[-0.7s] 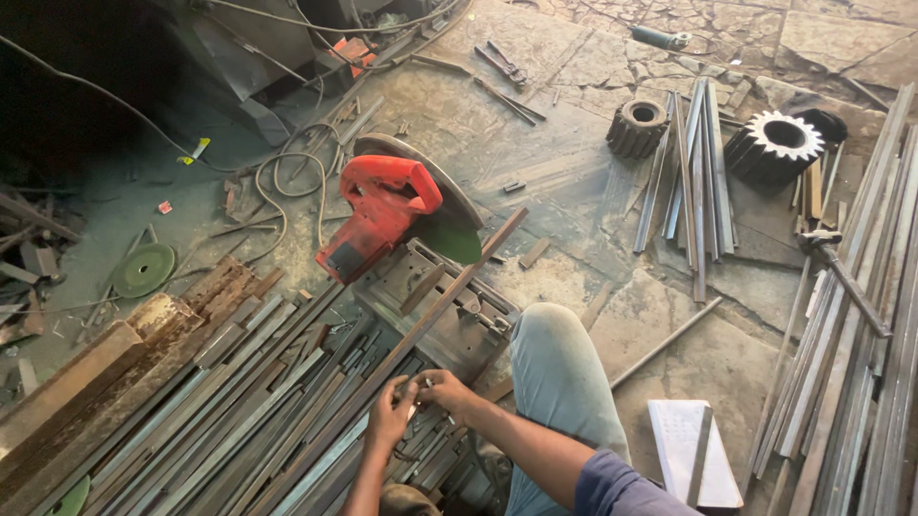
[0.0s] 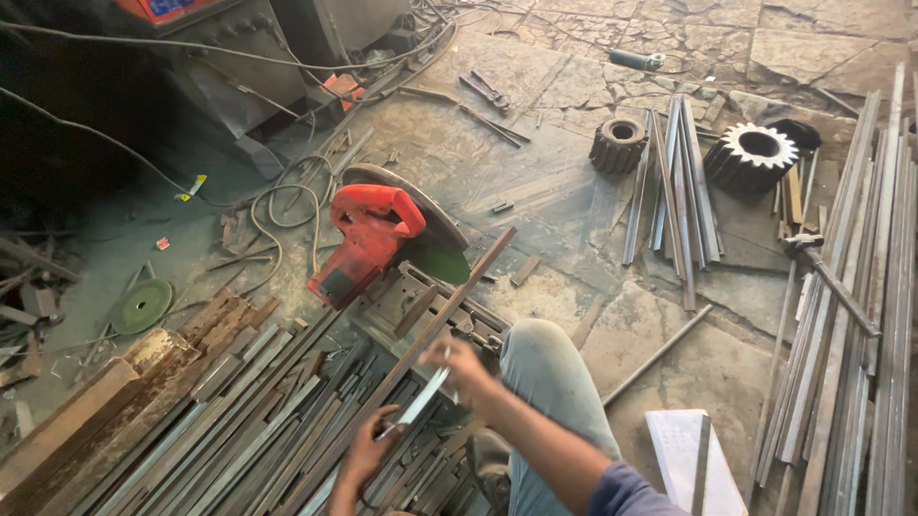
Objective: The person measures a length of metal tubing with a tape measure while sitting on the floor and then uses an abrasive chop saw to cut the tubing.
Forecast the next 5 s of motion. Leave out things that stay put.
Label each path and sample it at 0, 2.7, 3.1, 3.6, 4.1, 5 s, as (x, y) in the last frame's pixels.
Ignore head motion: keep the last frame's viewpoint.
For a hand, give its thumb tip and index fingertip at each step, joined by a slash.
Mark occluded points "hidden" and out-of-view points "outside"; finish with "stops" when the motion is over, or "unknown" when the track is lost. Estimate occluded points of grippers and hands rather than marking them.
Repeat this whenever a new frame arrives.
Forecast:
blue tape measure: (416, 403) (413, 346) (418, 345) (430, 345) (435, 340) (454, 335)
thin white marking pen: (446, 390) hidden (420, 418) (416, 426) (412, 410) hidden
left hand: (404, 427)/(397, 408) (364, 435)/(360, 435) (364, 432)/(359, 434) (374, 433)/(370, 431) (380, 434)/(375, 433) (392, 421)/(375, 429)

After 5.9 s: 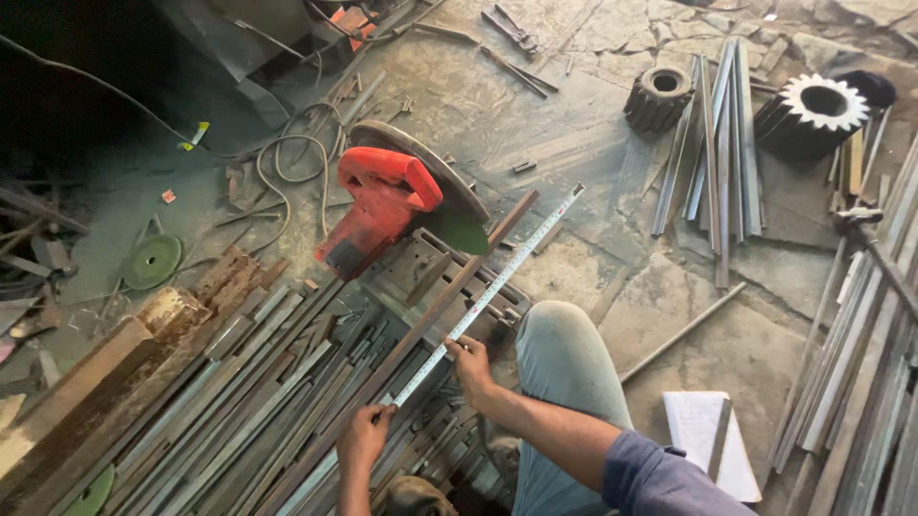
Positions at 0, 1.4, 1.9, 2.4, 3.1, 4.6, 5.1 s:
right hand: (447, 340)/(442, 343) (435, 358)/(430, 372) (426, 372)/(425, 377) (422, 384)/(422, 380) (418, 392)/(417, 402) (419, 385)/(415, 392) (423, 383)/(418, 396)

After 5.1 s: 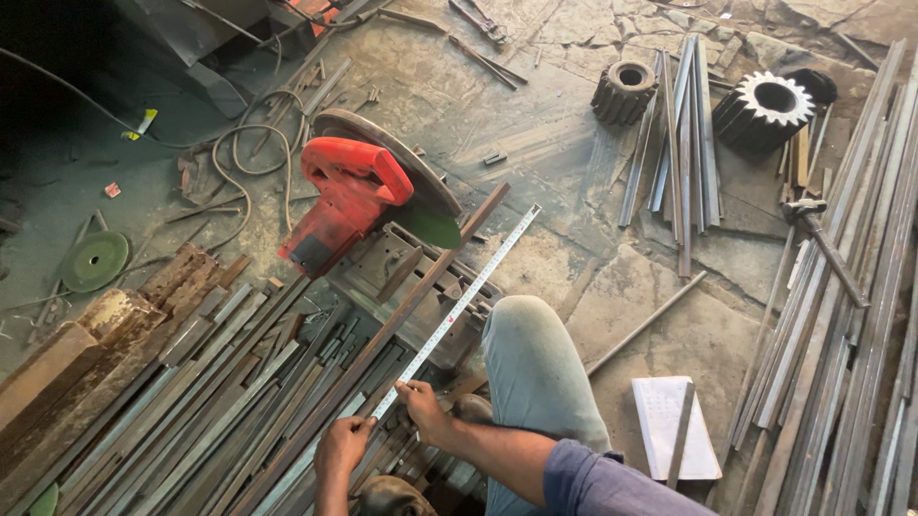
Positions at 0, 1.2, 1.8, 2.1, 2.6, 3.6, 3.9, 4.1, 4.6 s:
blue tape measure: (450, 318) (427, 337) (433, 331) (434, 328) (437, 323) (437, 321) (433, 326) stops
thin white marking pen: (419, 436) hidden (420, 427) hidden hidden hidden (399, 395) stops
left hand: (374, 418)/(366, 430) (383, 426)/(376, 441) (372, 430)/(361, 448) (373, 427)/(361, 449) (376, 426)/(364, 440) (369, 421)/(360, 433) (365, 421)/(357, 434) stops
right hand: (396, 381)/(391, 394) (399, 380)/(393, 387) (404, 370)/(395, 382) (407, 363)/(398, 379) (408, 363)/(400, 377) (402, 368)/(396, 379) (390, 394)/(387, 399) (385, 401)/(386, 402) (386, 404)/(384, 407)

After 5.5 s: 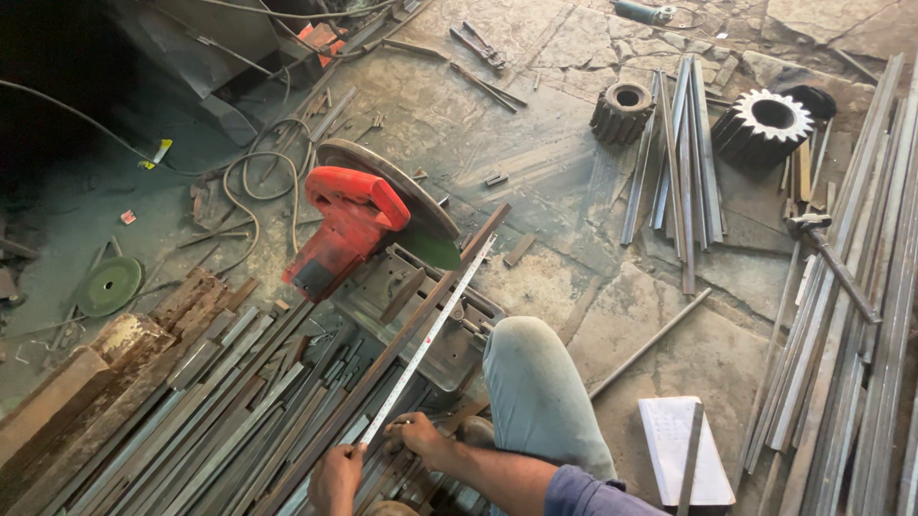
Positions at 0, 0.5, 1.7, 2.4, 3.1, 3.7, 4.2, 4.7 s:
blue tape measure: (426, 345) (417, 345) (445, 341) (449, 341) (461, 339) (451, 339) stops
thin white marking pen: (399, 423) hidden (406, 421) (407, 419) (411, 412) (414, 407) (424, 447) (418, 435)
right hand: (385, 425)/(384, 429) (388, 428)/(383, 431) (385, 421)/(385, 428) (390, 416)/(389, 428) (410, 384)/(404, 393) (399, 398)/(396, 403) (397, 401)/(390, 402) (386, 413)/(384, 420)

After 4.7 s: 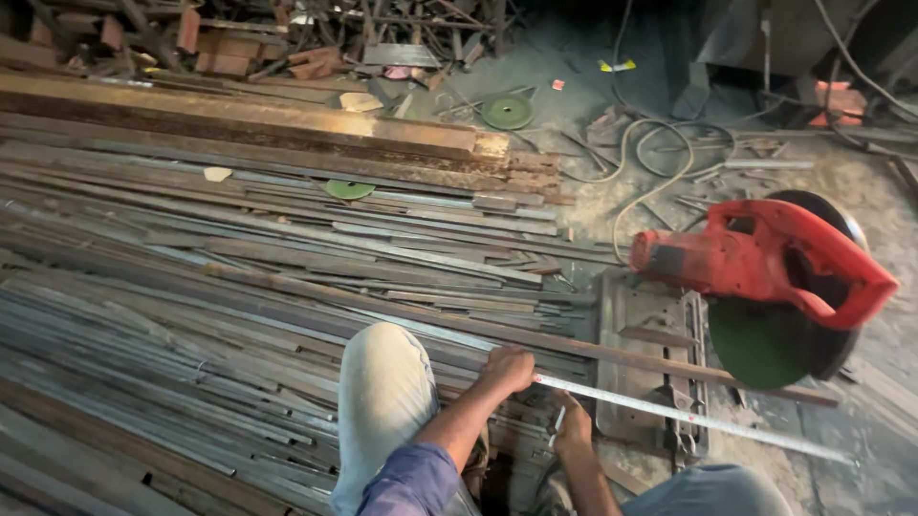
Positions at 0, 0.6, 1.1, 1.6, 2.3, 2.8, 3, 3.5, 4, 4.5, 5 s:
blue tape measure: (677, 414) (648, 405) (646, 402) (639, 394) (649, 396) (653, 409) (657, 415) (660, 412) (641, 387) (659, 400) (606, 411)
left hand: (539, 380)/(524, 369) (532, 378)/(515, 373) (526, 376)/(513, 371) (520, 375)/(504, 375) (525, 376)/(510, 373) (524, 381)/(508, 375) (527, 385)/(512, 378) (523, 379)/(510, 372) (513, 372)/(504, 364) (523, 376)/(512, 370) (528, 393)/(515, 386)
right hand: (561, 381)/(552, 382) (550, 396)/(539, 386) (506, 425)/(503, 421) (493, 438)/(496, 423) (563, 387)/(558, 388) (590, 391)/(583, 390) (595, 393)/(588, 392) (603, 394)/(596, 392) (536, 393)/(539, 393) (584, 388)/(573, 388) (624, 401)/(607, 398)

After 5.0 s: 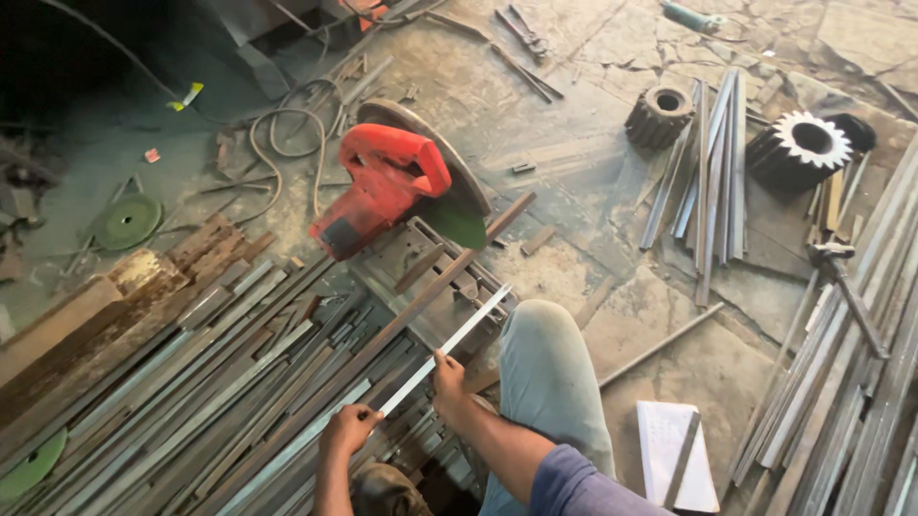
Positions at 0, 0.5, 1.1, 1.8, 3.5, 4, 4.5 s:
blue tape measure: (438, 357) (383, 408) (384, 414) (381, 411) (406, 444) stops
thin white marking pen: hidden (418, 422) (423, 429) (405, 398) hidden hidden hidden
left hand: (384, 412)/(373, 418) (389, 404)/(372, 404) (382, 399)/(356, 409) (383, 412)/(362, 420) (409, 454)/(411, 437) (343, 378)/(324, 369) outside/(42, 398)
right hand: (436, 340)/(427, 350) (395, 385)/(388, 398) (385, 403)/(385, 400) (401, 400)/(388, 391) unknown

